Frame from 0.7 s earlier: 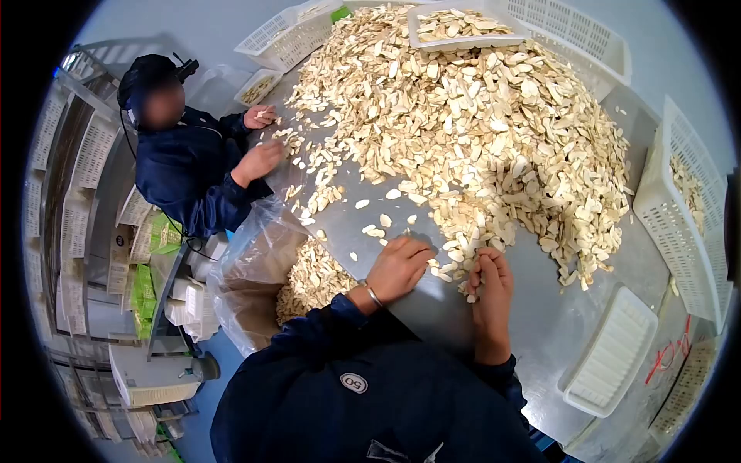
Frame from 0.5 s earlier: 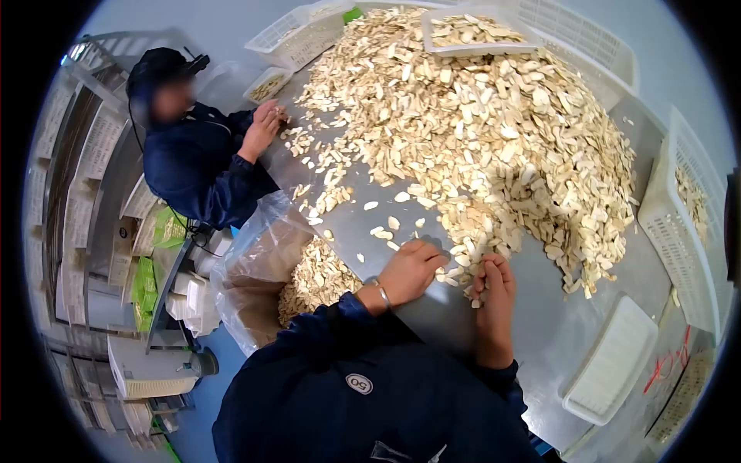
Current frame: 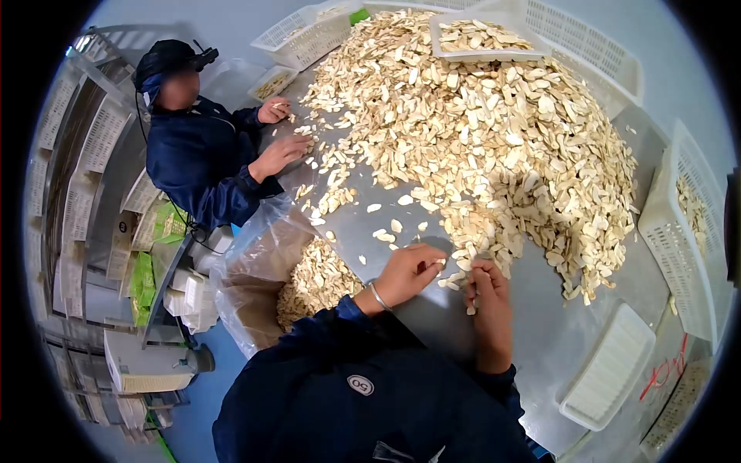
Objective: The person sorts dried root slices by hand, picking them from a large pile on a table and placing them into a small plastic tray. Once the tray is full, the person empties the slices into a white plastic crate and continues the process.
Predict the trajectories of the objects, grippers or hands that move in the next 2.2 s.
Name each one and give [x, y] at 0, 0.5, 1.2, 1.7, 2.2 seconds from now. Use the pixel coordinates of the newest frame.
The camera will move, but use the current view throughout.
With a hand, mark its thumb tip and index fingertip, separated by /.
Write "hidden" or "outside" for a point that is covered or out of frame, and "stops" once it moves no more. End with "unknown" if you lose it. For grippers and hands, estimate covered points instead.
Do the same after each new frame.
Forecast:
handful of dried root slices: [471, 301] [468, 285] [477, 296] [499, 296] [510, 293]
pale dried root slice: [441, 263] [450, 275] [467, 272] hidden hidden
left hand: [441, 264]/[443, 259] [450, 272]/[451, 266] [444, 259]/[450, 249] [462, 270]/[463, 259] [462, 274]/[461, 264]
right hand: [477, 270]/[472, 266] [453, 281]/[454, 271] [471, 278]/[471, 268] [510, 267]/[504, 265] [525, 266]/[520, 262]

